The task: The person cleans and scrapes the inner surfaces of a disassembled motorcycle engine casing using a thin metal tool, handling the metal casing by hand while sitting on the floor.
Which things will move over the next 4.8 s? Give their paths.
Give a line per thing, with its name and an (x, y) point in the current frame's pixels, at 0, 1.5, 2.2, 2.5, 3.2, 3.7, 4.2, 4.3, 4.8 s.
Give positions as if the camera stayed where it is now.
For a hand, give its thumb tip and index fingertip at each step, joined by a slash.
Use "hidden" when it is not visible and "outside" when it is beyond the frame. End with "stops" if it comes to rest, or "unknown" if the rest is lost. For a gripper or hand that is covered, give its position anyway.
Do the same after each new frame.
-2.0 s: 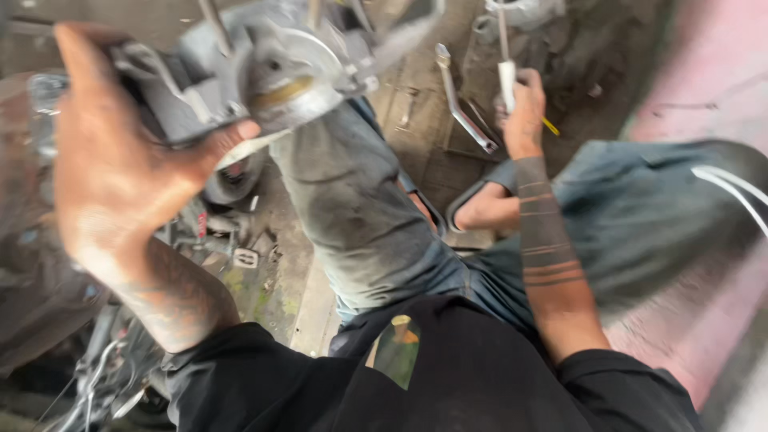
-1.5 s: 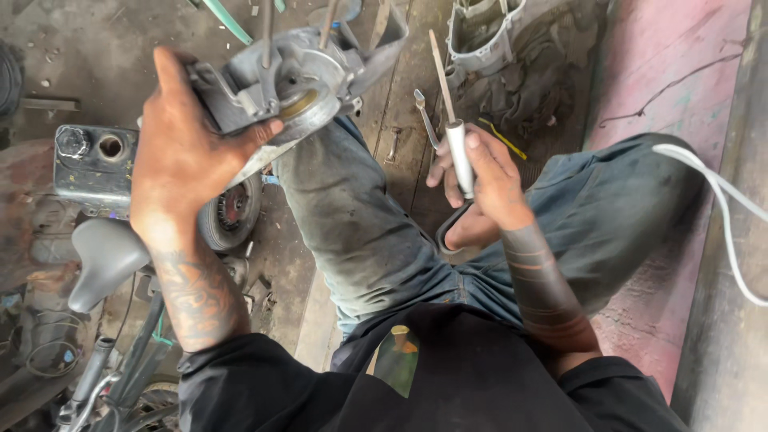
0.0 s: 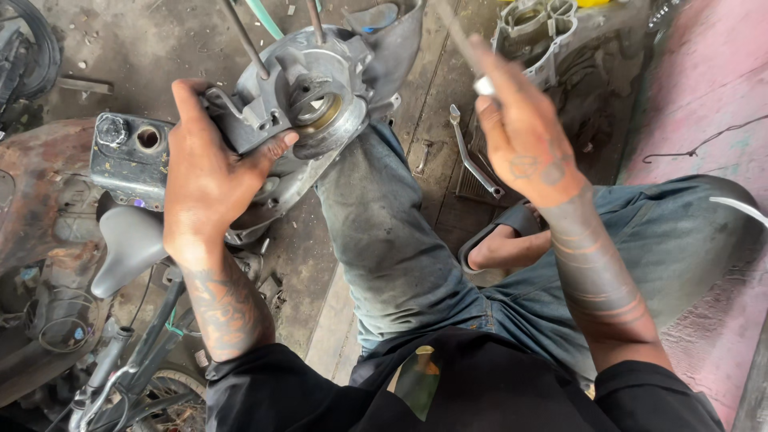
silver engine casing half with long studs: (302, 102) (359, 102) (347, 105) (327, 111) (313, 127) (305, 108) (295, 112) (300, 114) (304, 116)
thin metal file with white handle: (478, 74) (463, 97) (444, 163) (463, 99) (433, 90) (440, 69) (434, 69) (410, 90) (418, 84)
left hand: (295, 138)/(219, 100) (351, 140)/(282, 107) (345, 153)/(276, 115) (311, 151)/(243, 114) (304, 160)/(236, 115) (295, 134)/(247, 102) (284, 137)/(244, 129) (285, 144)/(256, 119) (292, 146)/(253, 114)
right hand: (489, 91)/(481, 39) (457, 123)/(463, 84) (451, 173)/(449, 139) (463, 122)/(468, 77) (436, 119)/(456, 89) (436, 105)/(449, 67) (437, 109)/(458, 78) (409, 124)/(422, 92) (424, 121)/(429, 87)

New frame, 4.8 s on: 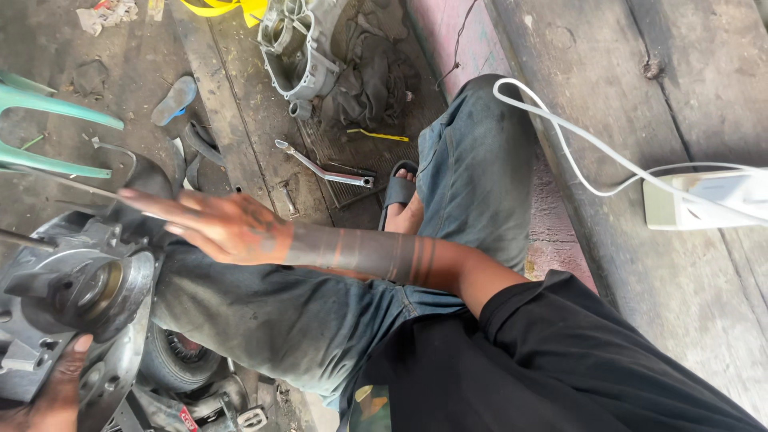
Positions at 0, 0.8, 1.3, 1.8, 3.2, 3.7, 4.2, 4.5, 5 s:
silver engine casing half with long studs: (78, 298) (73, 299) (56, 307) (73, 299) (58, 300) (38, 308) (28, 306) (21, 311) (24, 310)
thin metal file with white handle: (144, 205) (261, 225) (213, 238) (186, 211) (200, 160) (183, 169) (188, 127) (168, 161) (188, 115)
left hand: (83, 335)/(14, 340) (81, 342)/(38, 324) (78, 356)/outside (107, 339)/outside (84, 342)/outside (67, 344)/outside (53, 349)/outside (51, 352)/outside (51, 356)/outside
right hand: (189, 222)/(152, 203) (272, 240)/(252, 214) (235, 257)/(188, 229) (211, 231)/(180, 196) (195, 179)/(224, 163) (175, 180)/(215, 163) (183, 154)/(215, 138) (166, 184)/(199, 161) (178, 108)/(218, 102)

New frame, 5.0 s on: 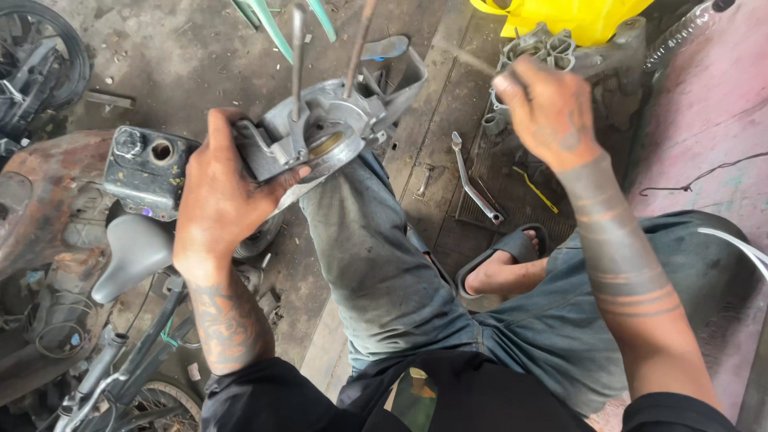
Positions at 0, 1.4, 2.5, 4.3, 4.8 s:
thin metal file with white handle: (498, 76) (475, 66) (460, 85) (444, 104) (408, 86)
left hand: (307, 169)/(245, 124) (314, 171)/(248, 134) (311, 171)/(240, 135) (310, 181)/(243, 135) (302, 160)/(270, 136)
right hand: (500, 66)/(526, 82) (455, 73)/(468, 82) (451, 83)/(463, 95) (438, 125)/(456, 113) (418, 131)/(411, 79)

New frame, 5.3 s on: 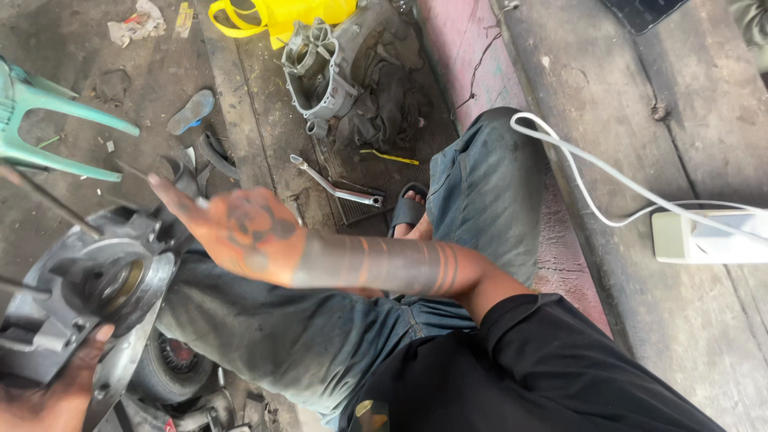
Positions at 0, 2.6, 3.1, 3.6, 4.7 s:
thin metal file with white handle: (170, 192) (172, 186) (153, 166) (171, 180) (190, 203)
right hand: (232, 205)/(255, 225) (227, 227)/(248, 245) (247, 202)/(144, 158) (207, 230)/(142, 177) (207, 217)/(157, 167)

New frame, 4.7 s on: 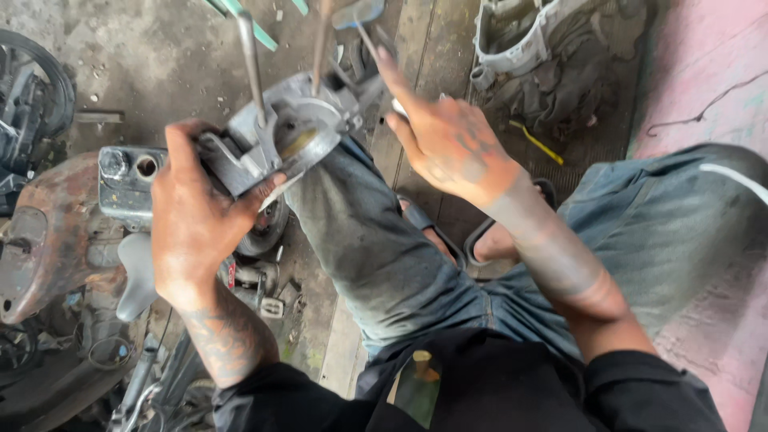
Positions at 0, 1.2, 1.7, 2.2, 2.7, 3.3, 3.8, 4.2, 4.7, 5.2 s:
silver engine casing half with long studs: (288, 130) (287, 125) (288, 127) (266, 137) (263, 135) (270, 131) (279, 125) (266, 133) (256, 133) (265, 136)
thin metal file with white handle: (394, 94) (386, 92) (390, 88) (442, 190) (365, 96) (376, 85) (389, 90) (376, 85) (365, 77) (385, 94)
left hand: (280, 179)/(208, 139) (289, 181)/(214, 139) (283, 180)/(209, 141) (260, 185)/(185, 149) (258, 179)/(182, 144) (265, 175)/(189, 141) (273, 172)/(197, 136) (263, 177)/(183, 146) (249, 182)/(173, 151) (262, 184)/(184, 153)
right hand: (399, 114)/(388, 43) (387, 134)/(380, 69) (392, 122)/(391, 58) (438, 193)/(400, 147) (369, 131)/(355, 71) (376, 115)/(369, 66) (386, 118)/(387, 68) (380, 113)/(381, 63) (371, 104)/(368, 55) (387, 121)/(388, 74)

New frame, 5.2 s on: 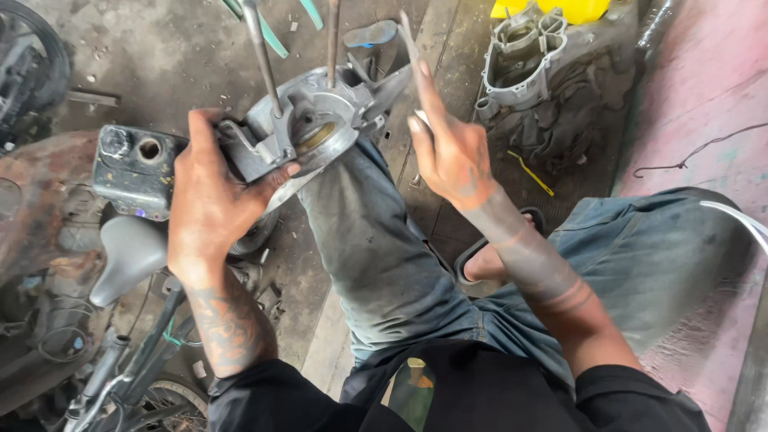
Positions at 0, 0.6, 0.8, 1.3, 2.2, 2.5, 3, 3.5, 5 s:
silver engine casing half with long studs: (306, 124) (310, 120) (308, 126) (297, 121) (318, 129) (326, 126) (307, 132) (301, 133) (306, 127)
thin metal file with white handle: (421, 98) (414, 88) (428, 169) (424, 168) (422, 159) (422, 118) (467, 84) (480, 48) (431, 106)
left hand: (296, 168)/(227, 129) (305, 166)/(235, 128) (300, 170)/(233, 130) (286, 161)/(218, 126) (310, 171)/(244, 130) (318, 172)/(256, 129) (298, 176)/(233, 137) (291, 178)/(226, 138) (300, 175)/(238, 131)
right hand: (418, 124)/(428, 80) (413, 112)/(424, 71) (421, 178)/(421, 142) (416, 183)/(417, 147) (420, 169)/(424, 133) (422, 137)/(431, 95) (465, 95)/(466, 46) (463, 65)/(449, 45) (445, 100)/(428, 88)

